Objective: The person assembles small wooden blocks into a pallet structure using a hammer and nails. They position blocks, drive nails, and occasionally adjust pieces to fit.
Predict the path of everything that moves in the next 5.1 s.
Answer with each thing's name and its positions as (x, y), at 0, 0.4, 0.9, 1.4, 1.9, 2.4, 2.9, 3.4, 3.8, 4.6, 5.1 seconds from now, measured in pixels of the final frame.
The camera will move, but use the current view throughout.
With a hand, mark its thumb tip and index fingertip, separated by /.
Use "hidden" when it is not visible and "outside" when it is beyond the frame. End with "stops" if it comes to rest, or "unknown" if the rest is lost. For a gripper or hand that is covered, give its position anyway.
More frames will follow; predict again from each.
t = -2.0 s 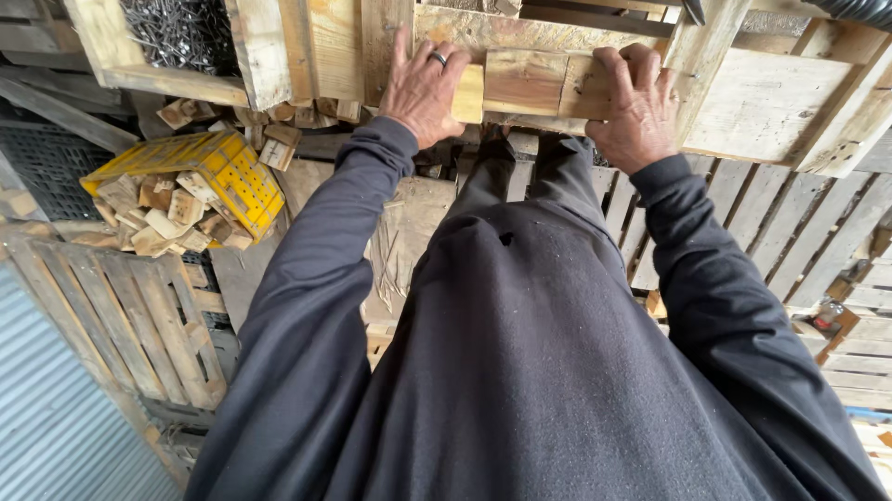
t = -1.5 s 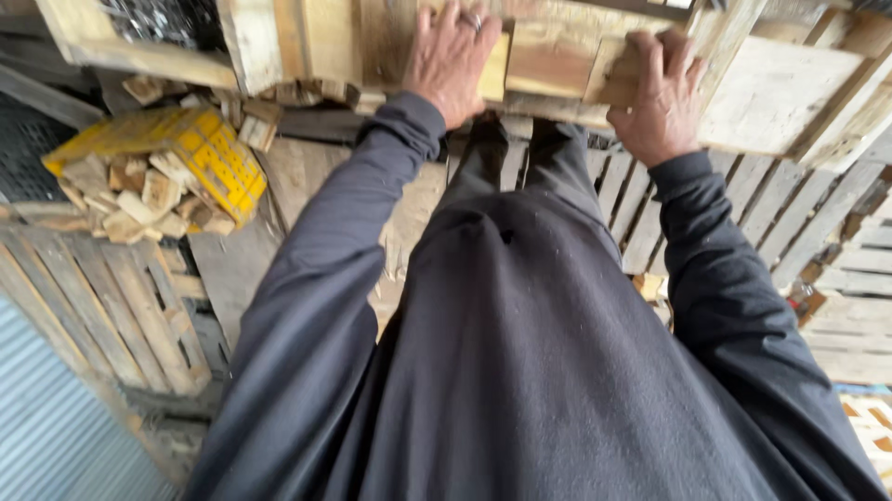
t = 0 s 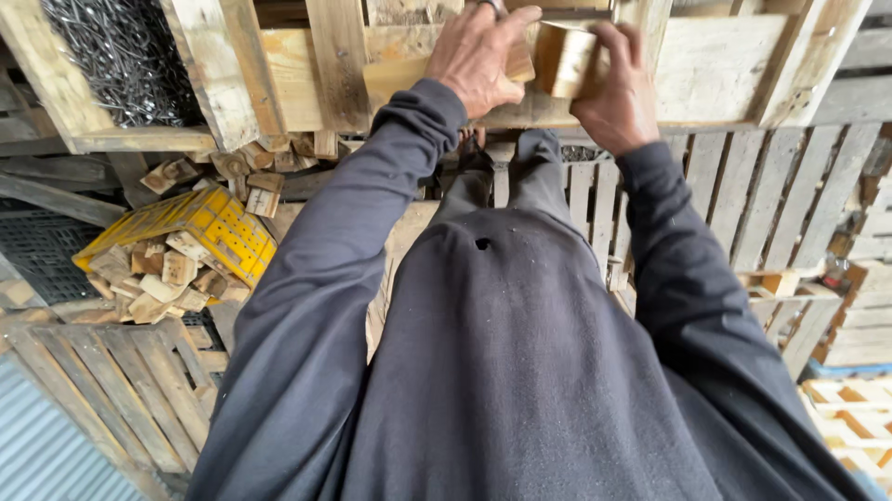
reddish-brown wooden block: (502, 58) (543, 88) (552, 93) (550, 122) (563, 103) (583, 103) stops
rough wooden block with nail holes: (577, 60) (679, 92) (668, 102) (726, 98) (721, 98) (758, 99) (758, 99) (758, 99) (776, 84) (701, 102) (705, 101)
left hand: (515, 85)/(526, 11) (536, 56)/(490, 77) (539, 148)/(511, 54) (529, 160)/(548, 92) (542, 147)/(560, 76) (467, 144)/(452, 71) (398, 134)/(417, 74) (441, 146)/(395, 71) (617, 186)/(612, 130) (649, 116)/(755, 77) (652, 150)/(684, 45)
right hand: (579, 96)/(589, 37) (678, 115)/(690, 71) (652, 142)/(674, 81) (729, 123)/(732, 80) (722, 110)/(724, 76) (733, 141)/(850, 82) (591, 258)/(592, 251) (702, 136)/(785, 105) (869, 90)/(764, 74) (672, 192)/(667, 165) (704, 166)/(758, 119)

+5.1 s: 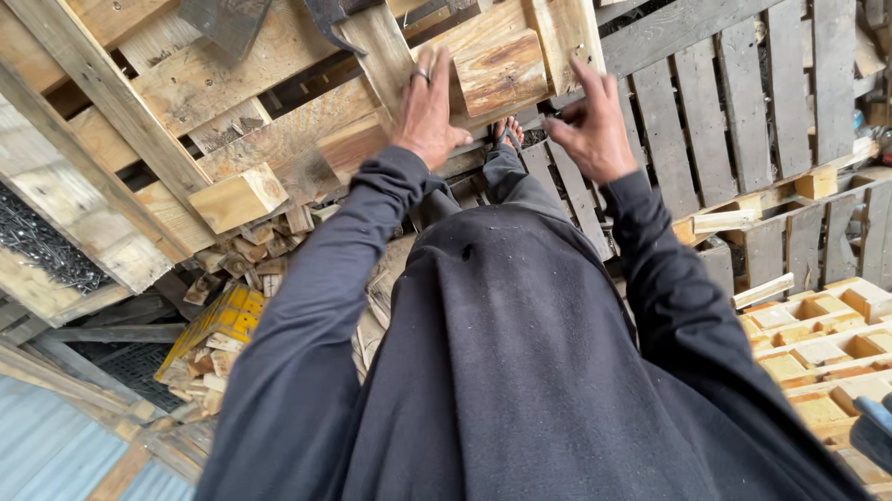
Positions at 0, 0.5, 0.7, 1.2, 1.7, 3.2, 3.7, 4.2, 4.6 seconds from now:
reddish-brown wooden block: (355, 147) (355, 147) (355, 147) (350, 133) hidden (527, 45) (527, 45) hidden hidden
rough wooden block with nail holes: (502, 74) (522, 68) (523, 62) (516, 51) (374, 128) (366, 131) (368, 124) (351, 129) hidden
long weathered grey plank: (227, 22) (227, 22) (227, 22) (227, 22) (227, 22) (227, 22) (264, 63) (297, 100) (313, 137)
left hand: (482, 138)/(448, 36) (502, 112)/(476, 57) (451, 106)/(406, 46) (359, 146)/(327, 91) unknown
right hand: (550, 126)/(577, 60) (571, 84)/(536, 25) (556, 86)/(530, 5) (530, 82)/(537, 7) (413, 140)/(382, 88) outside unknown

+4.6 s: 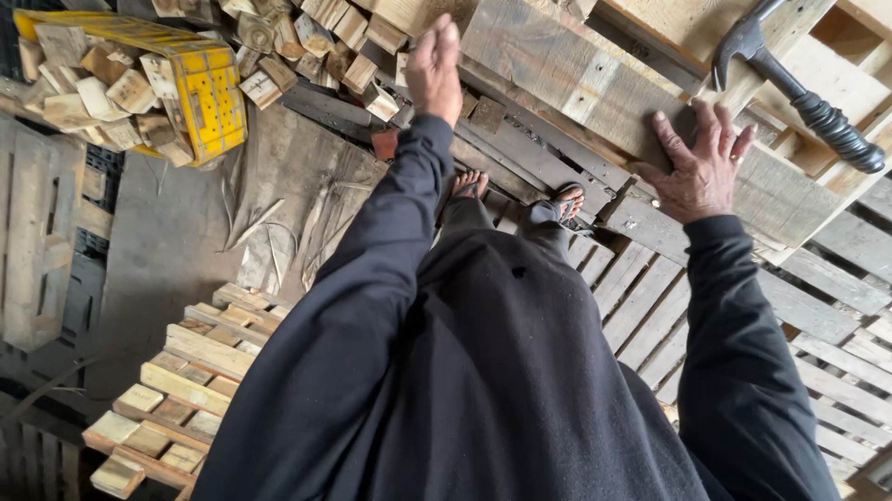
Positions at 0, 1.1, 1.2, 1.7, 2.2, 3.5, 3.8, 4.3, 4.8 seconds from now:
long weathered grey plank: (648, 122) (614, 157) (618, 161) (614, 164) (621, 164) (623, 171) (620, 168) (614, 177) (611, 165)
left hand: (454, 26)/(451, 11) (678, 247)/(758, 186) (675, 249)/(761, 193) (670, 250)/(767, 207) (628, 231)/(721, 136) (598, 124)/(622, 74) (592, 125)/(637, 52) (668, 254)/(759, 205) (668, 246)/(755, 202)
right hand: (631, 178)/(657, 123) (681, 250)/(753, 231) (683, 253)/(756, 226) (677, 255)/(742, 224) (708, 273)/(748, 240) (746, 259)/(754, 262) (745, 277)/(747, 267) (694, 254)/(753, 231) (681, 254)/(745, 215)

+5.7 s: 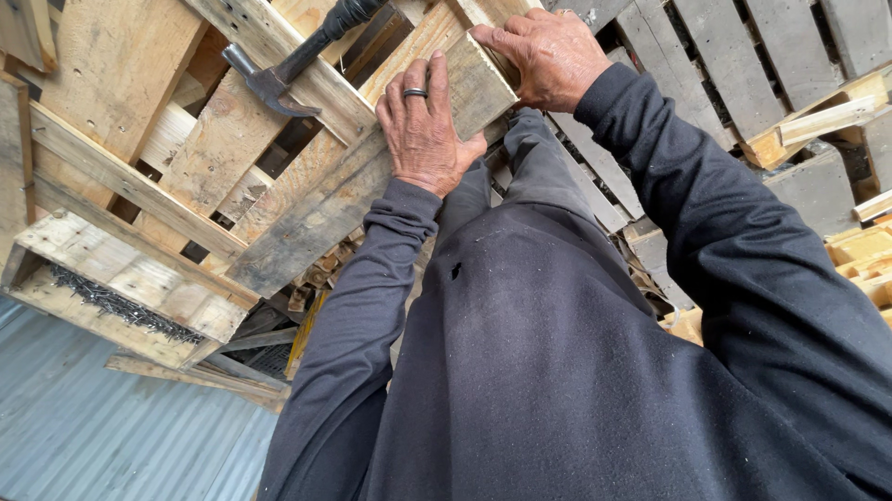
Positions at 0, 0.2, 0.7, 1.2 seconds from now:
left hand: (483, 131)/(436, 51) (481, 133)/(436, 52) (482, 133)/(437, 52) (493, 123)/(434, 32)
right hand: (508, 88)/(475, 25) (511, 89)/(475, 27) (511, 99)/(478, 25) (505, 89)/outside

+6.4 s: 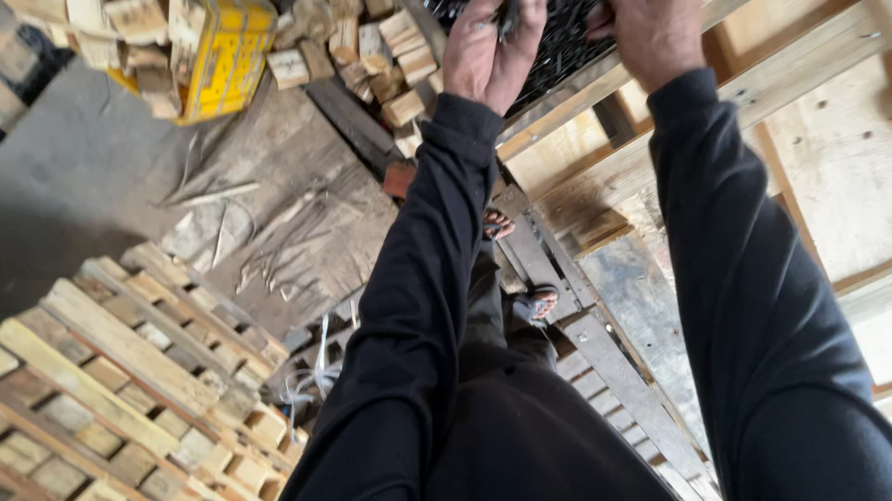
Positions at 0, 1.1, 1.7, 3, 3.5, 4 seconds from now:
claw hammer with black handle: hidden (777, 406) (777, 406) hidden outside (604, 475)
handful of nails: (505, 19) (769, 415) (680, 407) (689, 428) (710, 439) (694, 447)
left hand: (492, 8)/outside (803, 373)/(810, 386) (702, 369)/(703, 385) (691, 439)/(686, 433) (704, 450)/(703, 442) (682, 459)/(693, 462)
right hand: outside (760, 436)/(768, 436) (709, 481)/(702, 478) outside (560, 486)/(550, 487) (575, 475)/(566, 476)

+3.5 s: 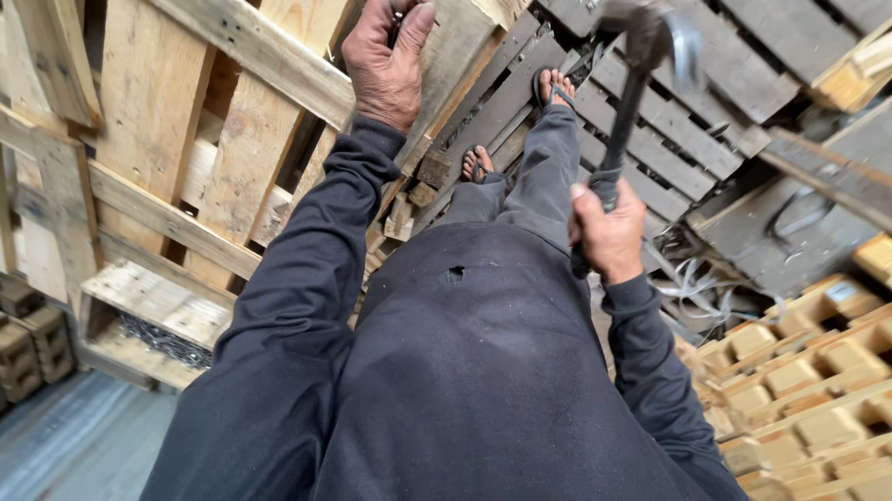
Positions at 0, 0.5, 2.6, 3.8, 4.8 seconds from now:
claw hammer with black handle: (624, 125) (553, 116) outside (577, 68) outside
handful of nails: (404, 14) (438, 19) hidden hidden hidden
left hand: (427, 10)/(423, 8) (471, 19)/(464, 3) outside outside (479, 58)/(457, 58)
right hand: (575, 186)/(585, 194) (538, 182)/(552, 186) outside (577, 134)/(584, 154) (483, 3)/(536, 24)

